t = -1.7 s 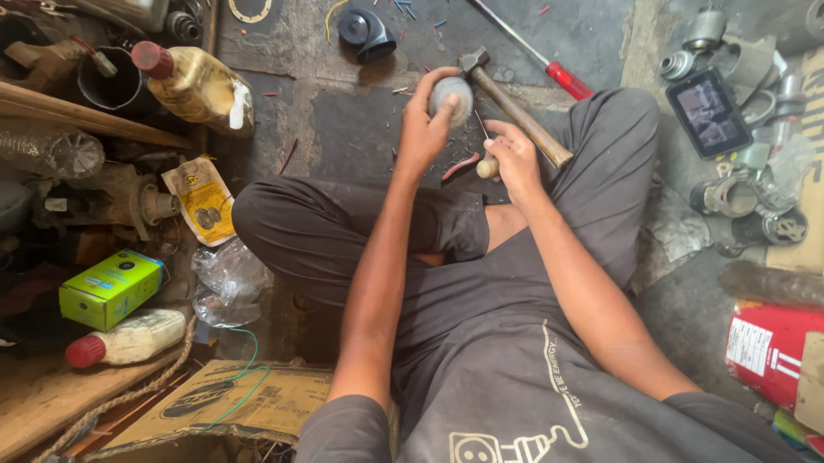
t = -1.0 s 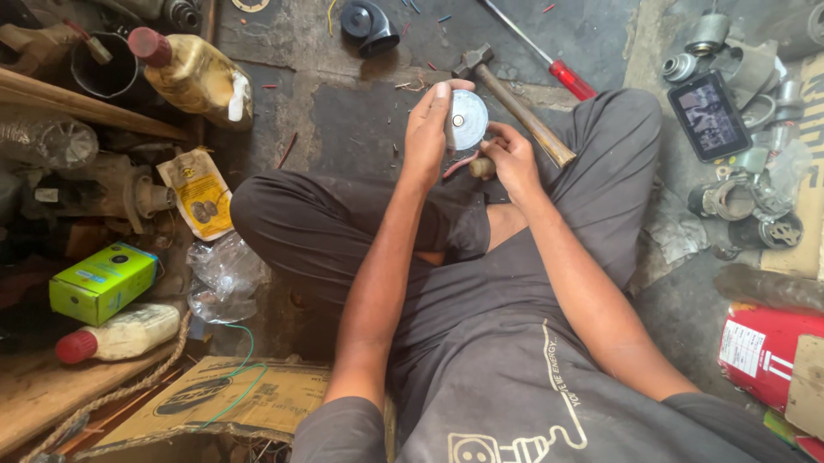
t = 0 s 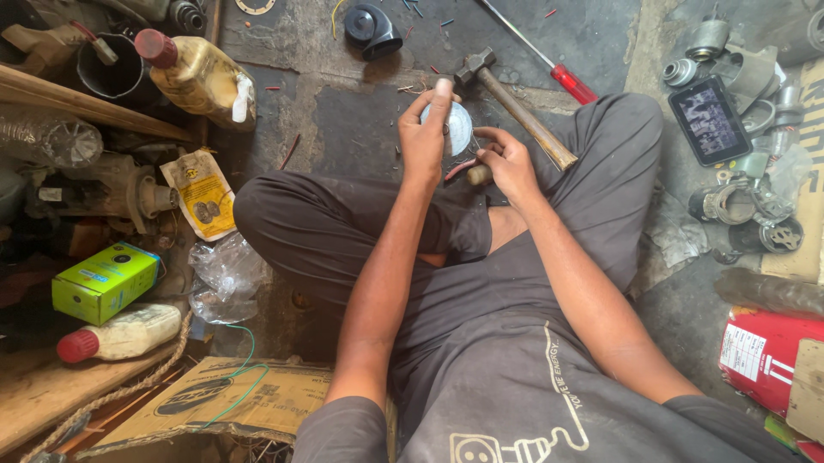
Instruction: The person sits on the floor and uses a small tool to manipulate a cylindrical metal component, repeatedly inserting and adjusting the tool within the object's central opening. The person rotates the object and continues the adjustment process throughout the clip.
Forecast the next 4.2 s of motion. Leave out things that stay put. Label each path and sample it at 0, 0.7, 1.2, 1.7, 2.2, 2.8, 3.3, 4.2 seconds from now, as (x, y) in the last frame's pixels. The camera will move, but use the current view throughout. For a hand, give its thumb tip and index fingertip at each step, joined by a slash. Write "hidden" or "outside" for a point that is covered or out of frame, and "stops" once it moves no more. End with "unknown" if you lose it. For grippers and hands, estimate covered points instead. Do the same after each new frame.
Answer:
small screwdriver with pale handle: (478, 161) (495, 154) (479, 154) (480, 154) (481, 150) (473, 144) (473, 143) (470, 157)
left hand: (445, 87)/(456, 99) (457, 113)/(448, 99) (474, 144)/(453, 115) (469, 141)/(454, 115) (469, 147)/(458, 118) (464, 122)/(453, 119) (451, 113)/(460, 105) (446, 100)/(452, 115)
right hand: (480, 153)/(474, 134) (494, 140)/(498, 109) (482, 137)/(476, 130) (479, 132)/(475, 122) (481, 131)/(477, 119) (479, 131)/(473, 123) (471, 129)/(472, 123) (460, 135)/(462, 131)

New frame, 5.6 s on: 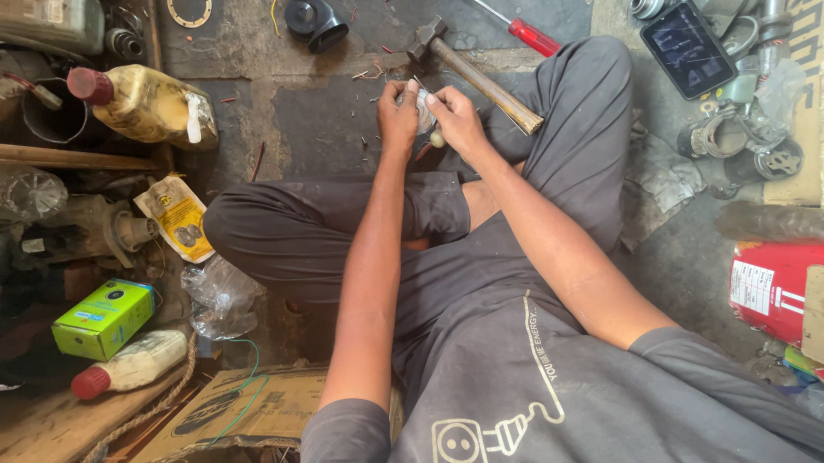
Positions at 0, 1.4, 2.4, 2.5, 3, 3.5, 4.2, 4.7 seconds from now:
left hand: (413, 82)/(413, 89) (410, 89)/(410, 89) (406, 86)/(416, 89) (405, 87)/(417, 89) (406, 87)/(418, 88) (402, 88)/(417, 88) (402, 90)/(416, 90) (397, 95)/(415, 91)

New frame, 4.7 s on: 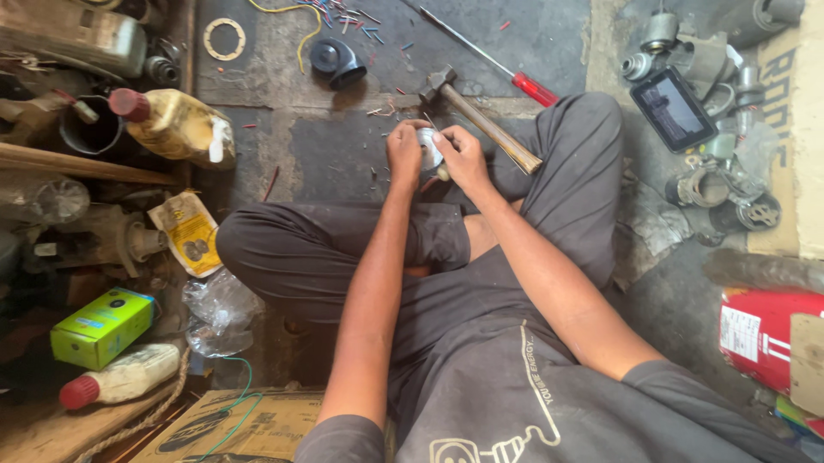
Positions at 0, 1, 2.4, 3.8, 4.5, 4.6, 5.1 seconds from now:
left hand: (410, 128)/(427, 126) (404, 116)/(430, 113) (407, 141)/(426, 129) (416, 142)/(434, 131) stops
right hand: (436, 137)/(436, 140) (440, 127)/(445, 110) (435, 167)/(427, 159) (432, 160)/(425, 150) (435, 160)/(428, 148) (435, 159)/(427, 147) (437, 156)/(432, 141)

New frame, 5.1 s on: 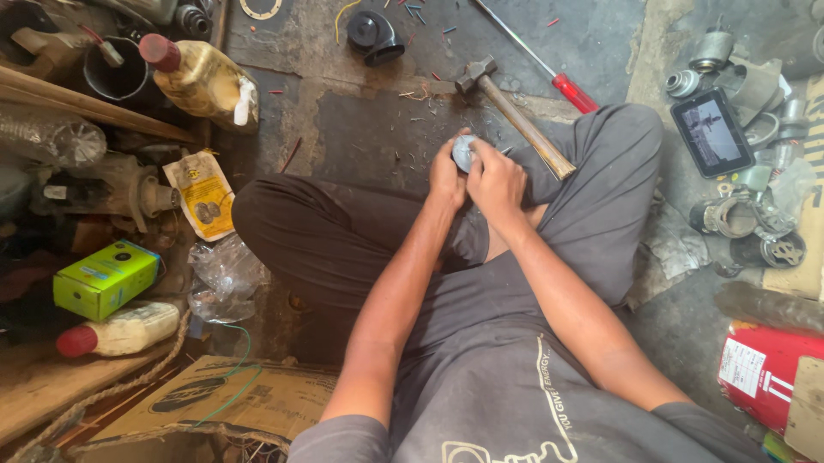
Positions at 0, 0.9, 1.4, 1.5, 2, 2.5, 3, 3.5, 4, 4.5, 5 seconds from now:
round silver metal component: (466, 153) (466, 152) (467, 157) (465, 153) (450, 142) (450, 160) (452, 158) (458, 149) stops
small screwdriver with pale handle: (476, 161) (480, 161) (482, 163) (482, 160) (492, 161) (497, 157) (491, 164) (477, 170) (483, 169) (473, 168) (474, 166)
left hand: (453, 141)/(467, 132) (451, 135)/(457, 133) (452, 136)/(456, 134) (451, 135)/(455, 133) (454, 135)/(450, 124) (407, 110)/(414, 128) (458, 177)/(449, 129) (467, 170)/(447, 127) stops
right hand: (477, 159)/(473, 143) (481, 157)/(478, 143) (480, 159)/(475, 147) (480, 160)/(476, 147) (496, 147)/(495, 135) (499, 151)/(497, 139) (485, 164)/(485, 148) (475, 166)/(475, 160) (478, 162)/(478, 149) stops

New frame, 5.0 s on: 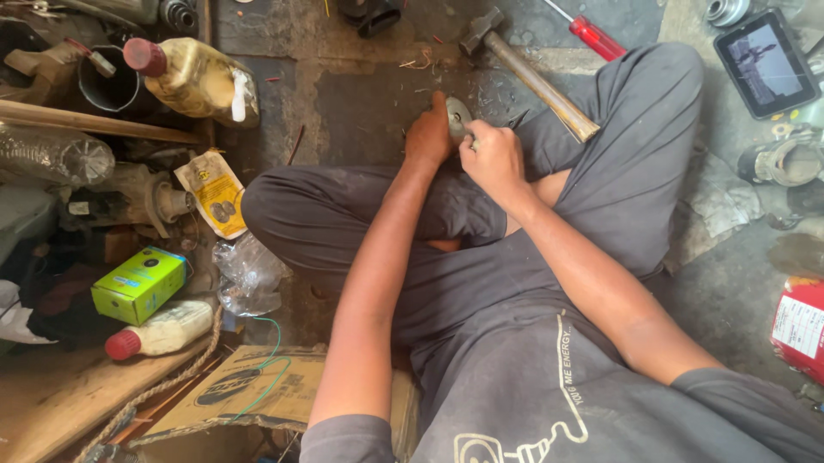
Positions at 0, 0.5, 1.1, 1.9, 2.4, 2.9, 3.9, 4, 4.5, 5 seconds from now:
small screwdriver with pale handle: (470, 139) (479, 133) (491, 127) (493, 121) (486, 135) (481, 132) (489, 126) (488, 123) (485, 124) (469, 129)
left hand: (467, 136)/(438, 95) (470, 137)/(438, 100) (463, 144)/(447, 95) (459, 149)/(457, 96) (460, 147)/(459, 98) (452, 151)/(440, 116) (459, 121)/(435, 98) (459, 126)/(442, 89) (457, 127)/(450, 84) (454, 126)/(446, 81)
right hand: (468, 132)/(467, 122) (472, 131)/(470, 120) (483, 126)/(480, 116) (485, 123)/(484, 112) (487, 138)/(484, 131) (474, 134)/(475, 125) (483, 122)/(482, 113) (482, 121)/(482, 112) (479, 123)/(477, 114) (474, 138)/(473, 131)

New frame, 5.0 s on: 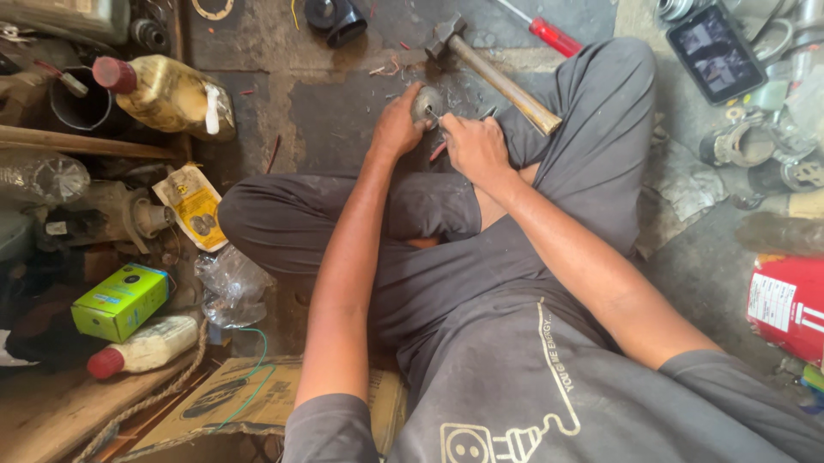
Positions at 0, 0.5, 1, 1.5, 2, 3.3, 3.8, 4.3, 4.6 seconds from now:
round silver metal component: (427, 108) (425, 109) (426, 106) (428, 105) (425, 106) (411, 96) (396, 92) (401, 102) (393, 108)
small screwdriver with pale handle: (443, 125) (442, 115) (440, 114) (434, 122) (437, 116) (437, 95) (408, 94) (411, 101) (407, 118)
left hand: (430, 124)/(419, 81) (428, 127)/(417, 83) (434, 130)/(412, 81) (433, 126)/(410, 86) (435, 127)/(409, 85) (381, 62)/(403, 80) (376, 69)/(391, 68) (378, 72)/(393, 76) (368, 85)/(381, 87)
right hand: (448, 134)/(447, 127) (448, 119)/(442, 111) (438, 124)/(437, 109) (433, 132)/(430, 107) (440, 118)/(432, 104) (439, 103)/(430, 93) (410, 105)/(406, 93) (416, 110)/(411, 102) (407, 121)/(403, 109)

